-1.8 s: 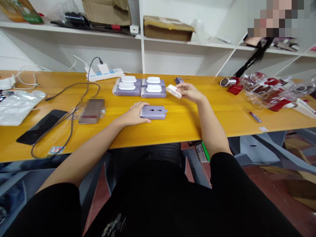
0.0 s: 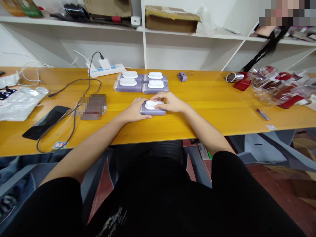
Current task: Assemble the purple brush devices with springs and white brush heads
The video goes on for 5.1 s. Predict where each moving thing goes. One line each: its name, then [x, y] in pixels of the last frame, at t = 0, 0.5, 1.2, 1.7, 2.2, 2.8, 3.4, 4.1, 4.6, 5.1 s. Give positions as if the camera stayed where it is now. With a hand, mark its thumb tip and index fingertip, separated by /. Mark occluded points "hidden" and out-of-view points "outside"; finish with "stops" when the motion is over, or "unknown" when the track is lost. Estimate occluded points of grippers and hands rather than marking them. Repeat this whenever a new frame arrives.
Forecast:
purple brush body: [153, 111] [152, 110] [151, 110] [151, 110] [151, 110] [151, 109] [152, 109] [152, 108] [151, 108] [150, 101]
white brush head: [154, 105] [153, 104] [153, 104] [153, 104] [153, 104] [154, 104] [154, 104] [154, 104] [154, 104] [151, 97]
left hand: [152, 118]/[150, 102] [152, 117]/[150, 102] [145, 105]/[144, 104] [141, 103]/[140, 104] [124, 87]/[118, 88] [150, 116]/[149, 99] [150, 115]/[150, 102] [151, 115]/[150, 102] [150, 115]/[149, 102] [148, 107]/[146, 94]
right hand: [154, 108]/[150, 102] [153, 108]/[149, 102] [152, 108]/[149, 100] [152, 108]/[149, 100] [153, 108]/[150, 100] [166, 82]/[165, 81] [178, 78]/[186, 70] [176, 77]/[182, 70] [180, 82]/[181, 79] unknown

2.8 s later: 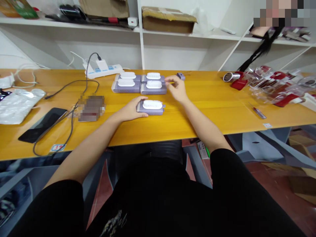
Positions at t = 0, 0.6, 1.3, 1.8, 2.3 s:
purple brush body: [150, 110] [151, 109] [150, 109] [150, 109] [148, 102]
white brush head: [153, 105] [153, 104] [152, 105] [152, 104] [150, 98]
left hand: [149, 116]/[148, 100] [149, 116]/[148, 102] [149, 115]/[148, 102] [148, 115]/[148, 102] [147, 107]/[144, 94]
right hand: [164, 82]/[163, 81] [176, 78]/[183, 70] [174, 77]/[180, 70] [178, 83]/[179, 79] unknown

